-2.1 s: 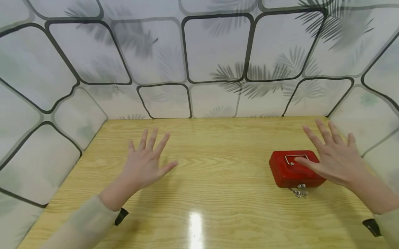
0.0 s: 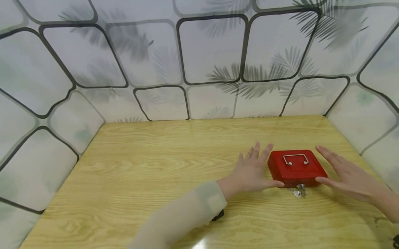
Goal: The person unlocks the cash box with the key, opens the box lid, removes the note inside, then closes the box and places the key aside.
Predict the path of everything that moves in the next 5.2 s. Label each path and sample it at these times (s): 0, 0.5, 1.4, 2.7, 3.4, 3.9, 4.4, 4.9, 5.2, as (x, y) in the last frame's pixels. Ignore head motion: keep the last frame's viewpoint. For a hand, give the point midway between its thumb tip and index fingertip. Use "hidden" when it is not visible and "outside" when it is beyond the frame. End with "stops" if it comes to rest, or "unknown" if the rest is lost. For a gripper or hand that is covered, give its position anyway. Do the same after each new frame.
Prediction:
red metal cash box: (297, 168) (297, 168) (299, 168) (263, 163) (235, 160) (222, 158) (219, 157) stops
bunch of small silver keys: (300, 191) (300, 191) (300, 191) (265, 185) (236, 181) (223, 178) (220, 177) stops
left hand: (277, 162) (283, 165) (284, 168) (249, 161) (221, 159) (209, 157) (205, 156) stops
right hand: (316, 162) (313, 163) (311, 166) (275, 163) (246, 159) (233, 157) (229, 155) stops

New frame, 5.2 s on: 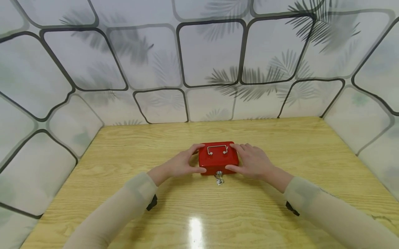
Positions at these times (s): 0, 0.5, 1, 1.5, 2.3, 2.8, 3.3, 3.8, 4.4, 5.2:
right hand: (229, 156) (230, 168) (221, 182) (219, 180) (219, 179) (219, 180) (226, 176) (239, 156) (230, 155) (229, 156)

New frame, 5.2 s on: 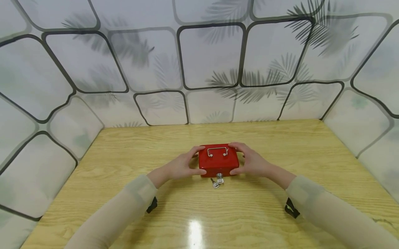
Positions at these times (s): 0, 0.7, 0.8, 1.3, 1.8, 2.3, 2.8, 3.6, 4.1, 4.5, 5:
red metal cash box: (219, 160) (218, 160) (218, 160) (218, 160) (218, 160) (218, 157) (218, 153) stops
left hand: (205, 159) (205, 155) (205, 155) (204, 148) (204, 144) (203, 140) (203, 130) (202, 127) (197, 145) (201, 157) (202, 160)
right hand: (229, 158) (229, 155) (228, 154) (228, 149) (229, 144) (230, 141) (230, 132) (229, 128) (239, 137) (229, 153) (217, 159)

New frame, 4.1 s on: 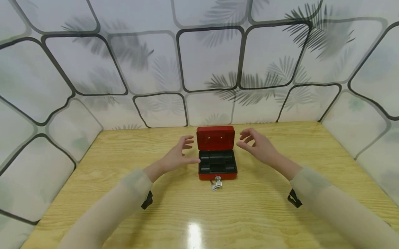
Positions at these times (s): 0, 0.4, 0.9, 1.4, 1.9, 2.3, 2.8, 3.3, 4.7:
black plastic coin tray: (218, 162) (218, 162) (218, 162) (214, 163) (214, 162) (215, 162) (215, 162) (217, 157) (260, 144)
left hand: (196, 147) (200, 159) (201, 162) (202, 162) unknown
right hand: (238, 139) (228, 155) (216, 161) (214, 166) (214, 165) (213, 165) (214, 164) (219, 159) (262, 147)

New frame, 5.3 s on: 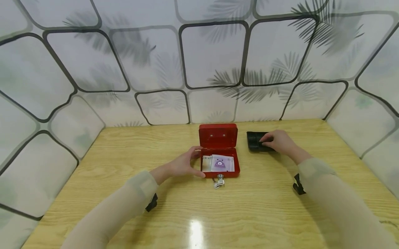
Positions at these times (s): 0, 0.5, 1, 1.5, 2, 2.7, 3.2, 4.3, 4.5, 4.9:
right hand: (261, 143) (258, 142) (260, 137) (253, 146) (234, 153) (218, 158) (215, 161) (216, 160) (216, 157) (219, 148)

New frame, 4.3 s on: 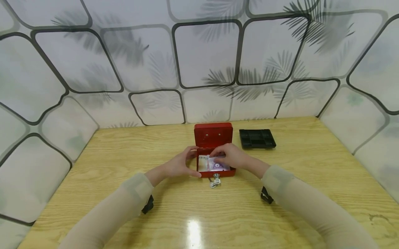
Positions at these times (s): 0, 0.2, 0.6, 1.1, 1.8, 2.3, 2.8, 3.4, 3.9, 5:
folded purple banknote: (218, 165) (219, 163) (221, 156) (241, 151) (256, 159) (254, 164) (255, 165) (252, 167) stops
right hand: (211, 159) (212, 157) (214, 147) (234, 142) (248, 150) (246, 156) (247, 157) (229, 154) (214, 157) (213, 156)

